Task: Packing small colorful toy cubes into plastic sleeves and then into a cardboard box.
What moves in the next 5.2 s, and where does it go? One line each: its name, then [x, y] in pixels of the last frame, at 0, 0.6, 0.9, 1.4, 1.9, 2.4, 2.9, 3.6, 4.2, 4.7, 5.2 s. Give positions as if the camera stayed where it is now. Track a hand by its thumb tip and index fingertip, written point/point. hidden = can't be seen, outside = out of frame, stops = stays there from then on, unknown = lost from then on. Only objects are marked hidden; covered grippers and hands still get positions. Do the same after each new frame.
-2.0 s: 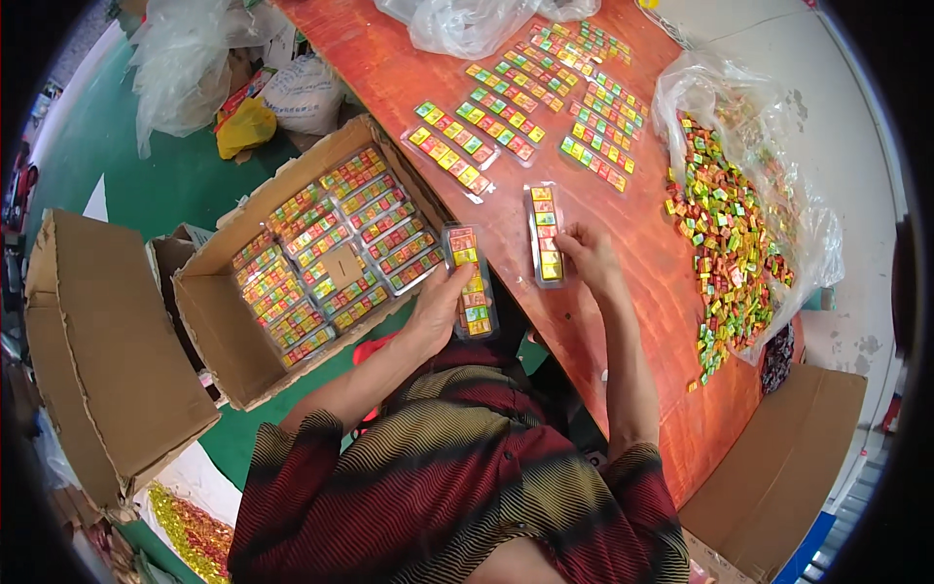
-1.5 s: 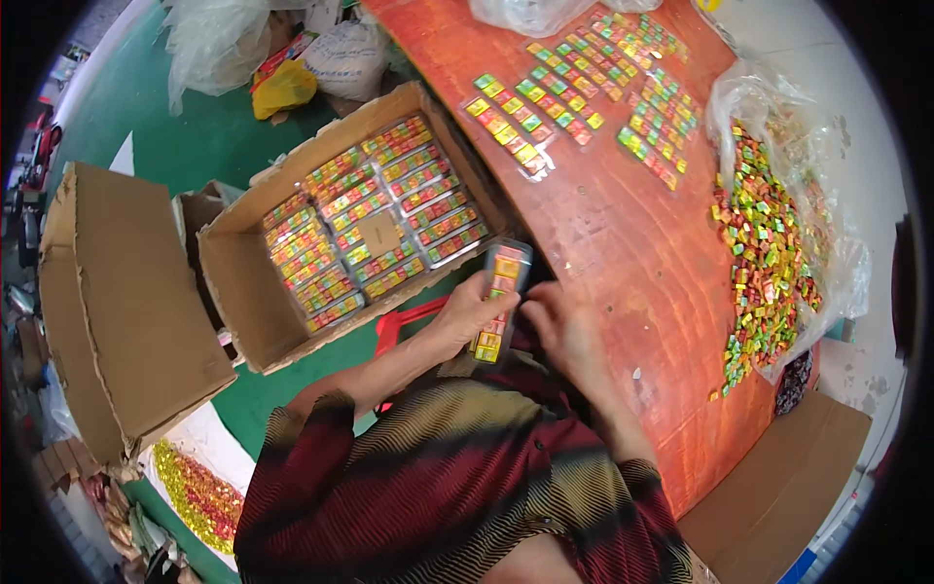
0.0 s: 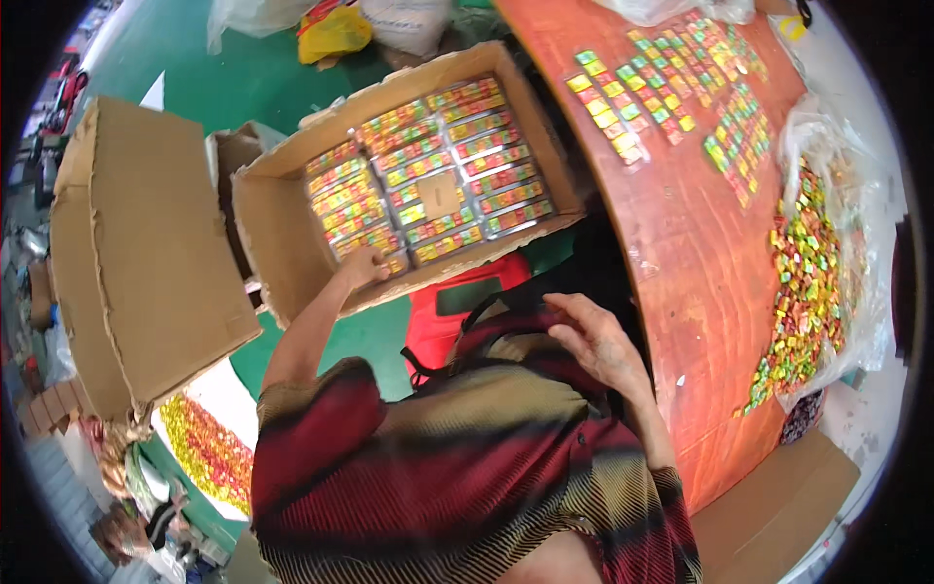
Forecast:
clear sleeve of colorful cubes: [609, 124] [609, 124] [609, 124] [600, 169] [593, 171] [593, 171] [576, 162] [574, 169] [580, 175] [575, 173] [569, 171]
clear sleeve of colorful cubes: [610, 91] [610, 91] [610, 91] [613, 142] [610, 146] [610, 146] hidden hidden hidden hidden hidden
clear sleeve of colorful cubes: [652, 101] [652, 101] [640, 110] [657, 182] [652, 189] [652, 189] [653, 189] [653, 189] [654, 212] [587, 171] [583, 171]
clear sleeve of colorful cubes: [664, 92] [664, 92] [656, 96] [672, 140] stops
clear sleeve of colorful cubes: [660, 64] [660, 64] [660, 64] [681, 104] [667, 106] [696, 109] [619, 147] [610, 163] [616, 165] hidden hidden
left hand: [390, 282]/[384, 267] [379, 236]/[370, 226] [552, 149]/[549, 103] [612, 192]/[620, 148] [582, 169]/[558, 158] [569, 169]/[560, 171] [561, 145]/[552, 151] [582, 155]/[576, 143] [576, 147]/[578, 138] [544, 125]/[585, 138] [583, 154]/[573, 145]
right hand: [555, 332]/[552, 299] [660, 142]/[659, 124] [639, 129]/[650, 110] [676, 144]/[685, 133] [669, 116]/[673, 118] [693, 121]/[689, 132] [613, 162]/[623, 156] [640, 184]/[655, 173] [668, 208]/[675, 189] [607, 169]/[608, 156] [617, 171]/[627, 163]

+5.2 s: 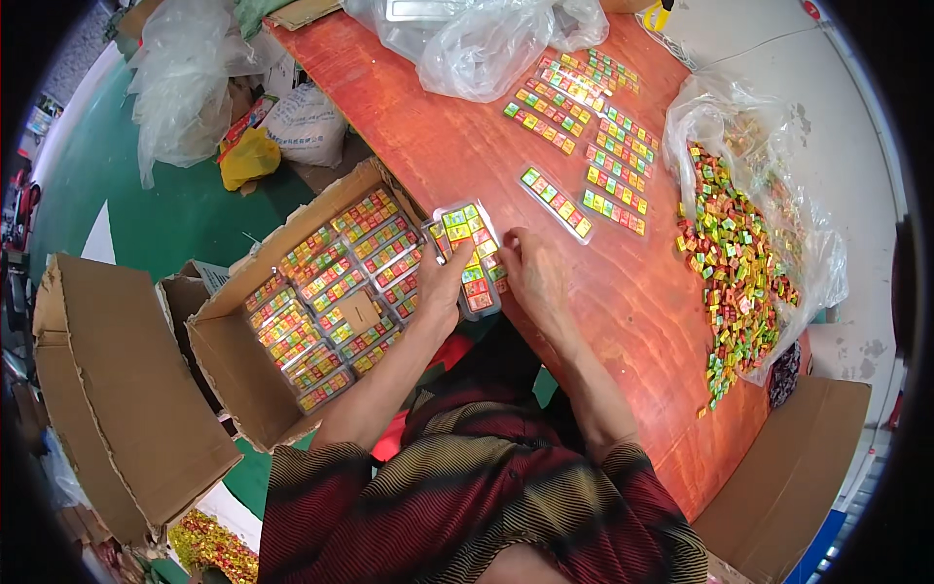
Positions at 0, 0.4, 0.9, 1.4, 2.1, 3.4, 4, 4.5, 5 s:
left hand: [472, 243]/[465, 234] [470, 248]/[463, 239] [475, 242]/[469, 241] [464, 276]/[457, 255] [401, 373]/[403, 342] [341, 382]/[330, 353] [345, 382]/[325, 352] [348, 378]/[329, 350] [315, 349]/[302, 330]
right hand: [507, 248]/[516, 235] [523, 249]/[526, 251] [483, 268]/[492, 262] [456, 312]/[465, 254] [398, 320]/[393, 309] [432, 361]/[422, 356] [430, 371]/[418, 363] [434, 370]/[421, 364] [633, 211]/[637, 196]

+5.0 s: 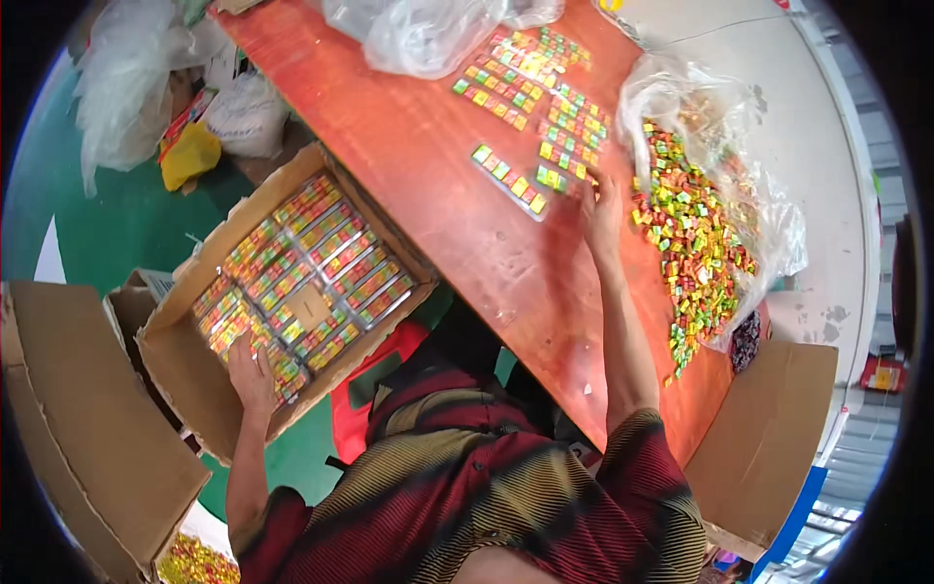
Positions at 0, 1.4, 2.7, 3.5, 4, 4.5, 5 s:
clear sleeve of colorful cubes: [508, 181] [491, 238] [450, 247] [459, 257] [458, 256] hidden hidden
clear sleeve of colorful cubes: [563, 185] [563, 185] [452, 244] [462, 254] [464, 255] [469, 264] hidden
clear sleeve of colorful cubes: hidden [560, 241] [560, 241] [560, 241] [560, 241] [564, 254] [577, 230]
clear sleeve of colorful cubes: hidden [591, 189] [559, 209] [554, 202] [577, 196] [448, 245] [458, 255]
left hand: [268, 351]/[253, 331] [488, 227]/[473, 199] [456, 245]/[414, 215] [461, 269]/[432, 243] [455, 255]/[427, 243] [457, 264]/[424, 242] [463, 255]/[433, 234]
right hand: [586, 186]/[589, 171] [601, 195]/[603, 193] [506, 250]/[513, 237] [565, 233]/[577, 225] [584, 205]/[582, 212] [511, 256]/[517, 244] [581, 226]/[583, 232]

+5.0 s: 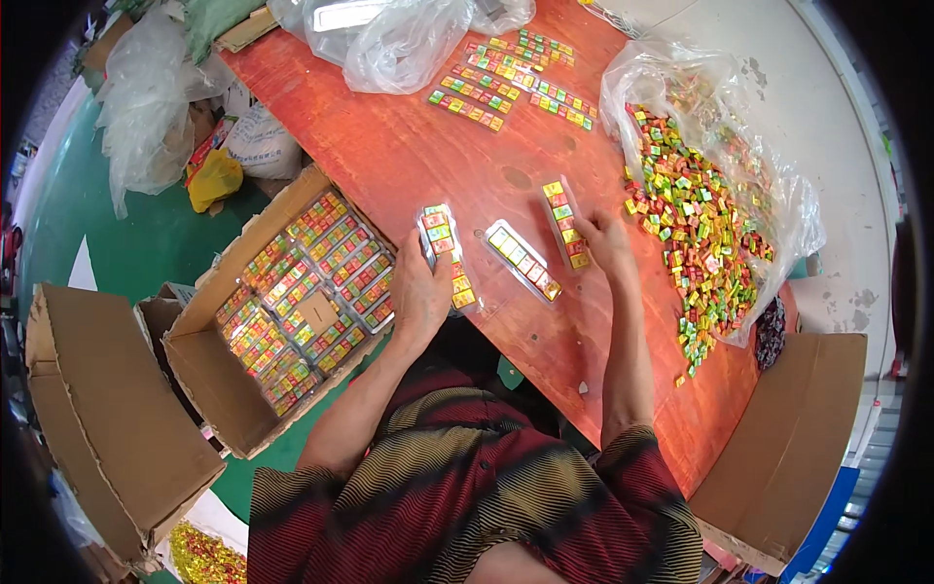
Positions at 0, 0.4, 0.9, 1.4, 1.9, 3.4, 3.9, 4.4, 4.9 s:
clear sleeve of colorful cubes: [566, 225] [443, 259] [431, 276] [396, 395] [383, 393] [279, 366] [272, 367] hidden hidden
left hand: [450, 257]/[422, 239] [447, 244]/[431, 246] [449, 252]/[444, 257] [430, 389]/[425, 376] [408, 400]/[418, 391] [285, 375]/[284, 356] [298, 372]/[280, 354] [301, 373]/[281, 349] [325, 287]/[311, 262]
right hand: [573, 222]/[578, 229] [469, 256]/[473, 254] [452, 266]/[453, 240] [412, 332]/[401, 325] [418, 335]/[411, 347] [423, 391]/[413, 378] [426, 395]/[413, 382] [424, 391]/[415, 375] [531, 230]/[532, 215]

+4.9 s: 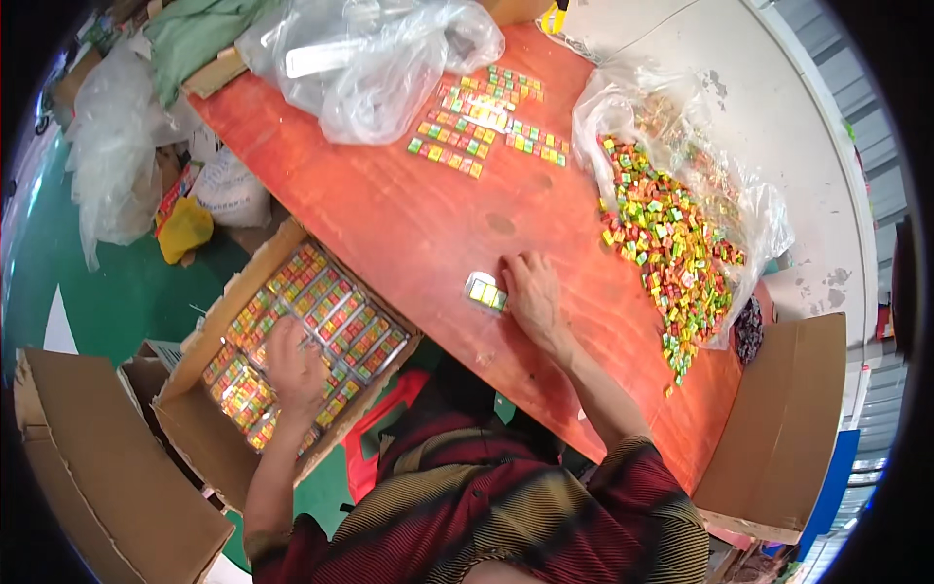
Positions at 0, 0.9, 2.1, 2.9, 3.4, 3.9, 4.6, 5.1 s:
clear sleeve of colorful cubes: [501, 298] [480, 339] [482, 319] [414, 271] [395, 301] [390, 318] hidden hidden
clear sleeve of colorful cubes: [445, 158] [445, 158] [445, 158] [445, 158] [398, 303] [392, 320] hidden hidden
clear sleeve of colorful cubes: [452, 140] [442, 163] [466, 266] [458, 261] [448, 287] [429, 300] [398, 325] [406, 371]
clear sleeve of colorful cubes: hidden [452, 143] [484, 240] stops
clear sleeve of colorful cubes: hidden [463, 127] [493, 216] stops
clear sleeve of colorful cubes: hidden [463, 111] [501, 196] stops
clear sleeve of colorful cubes: hidden [542, 138] [604, 322] stops
clear sleeve of colorful cubes: hidden [535, 142] [570, 272] [570, 272] [570, 272] [570, 272] [570, 272] [566, 283]
left hand: [315, 349]/[298, 325] [475, 135]/[465, 103] [437, 318]/[431, 297] [383, 298]/[383, 307] [387, 287]/[390, 282] [375, 289]/[390, 281] [379, 295]/[385, 290] [389, 335]/[395, 328]
right hand: [513, 271]/[513, 257] [501, 153]/[513, 128] [496, 329]/[496, 310] [432, 270]/[441, 266] [413, 299]/[423, 288] [434, 289]/[446, 282] [476, 282]/[476, 269] [566, 259]/[570, 258]

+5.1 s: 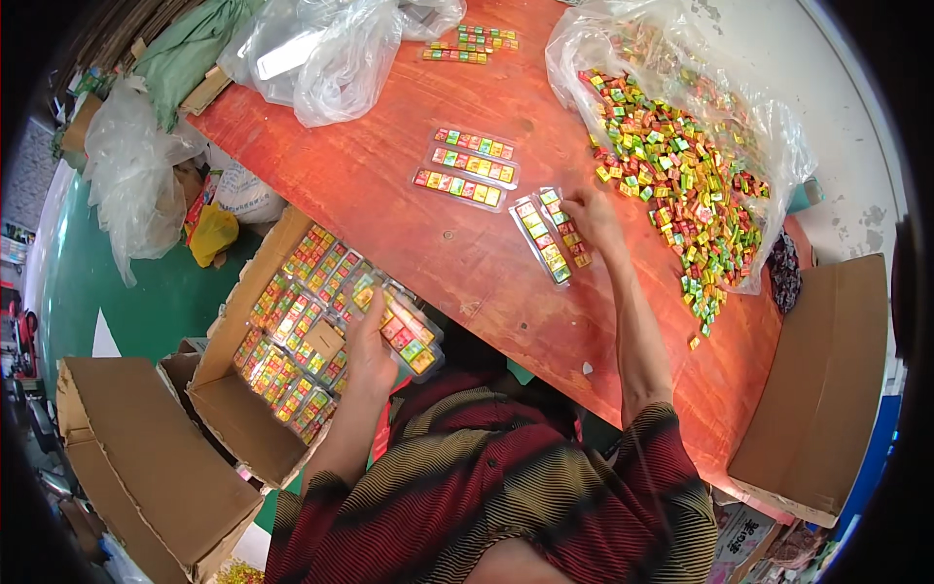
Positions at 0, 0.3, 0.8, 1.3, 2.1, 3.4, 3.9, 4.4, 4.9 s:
clear sleeve of colorful cubes: [394, 324] [457, 284] hidden hidden hidden hidden hidden hidden hidden
clear sleeve of colorful cubes: [473, 143] [473, 143] [473, 143] [473, 143] [473, 143] [474, 145] [501, 119] [416, 264] [413, 398]
clear sleeve of colorful cubes: [541, 241] [541, 241] [541, 241] [518, 256] [509, 236] hidden [576, 226] stops
clear sleeve of colorful cubes: [563, 226] [561, 226] [500, 263] [475, 273] [488, 265] [409, 281] [397, 265] hidden hidden
left hand: [382, 293]/[389, 287] [431, 246]/[454, 246] [462, 219]/[505, 218] [466, 234]/[480, 240] [481, 219]/[499, 230] [407, 254]/[421, 252] [368, 234]/[406, 235] [389, 237]/[422, 229] [459, 388]/[459, 356]
right hand: [566, 204]/[572, 202] [568, 198]/[569, 206] [509, 229]/[508, 235] [531, 240]/[537, 242] [522, 227]/[527, 237] [504, 159]/[504, 144] [517, 121]/[521, 124] [450, 260]/[451, 268] [439, 336]/[428, 324]

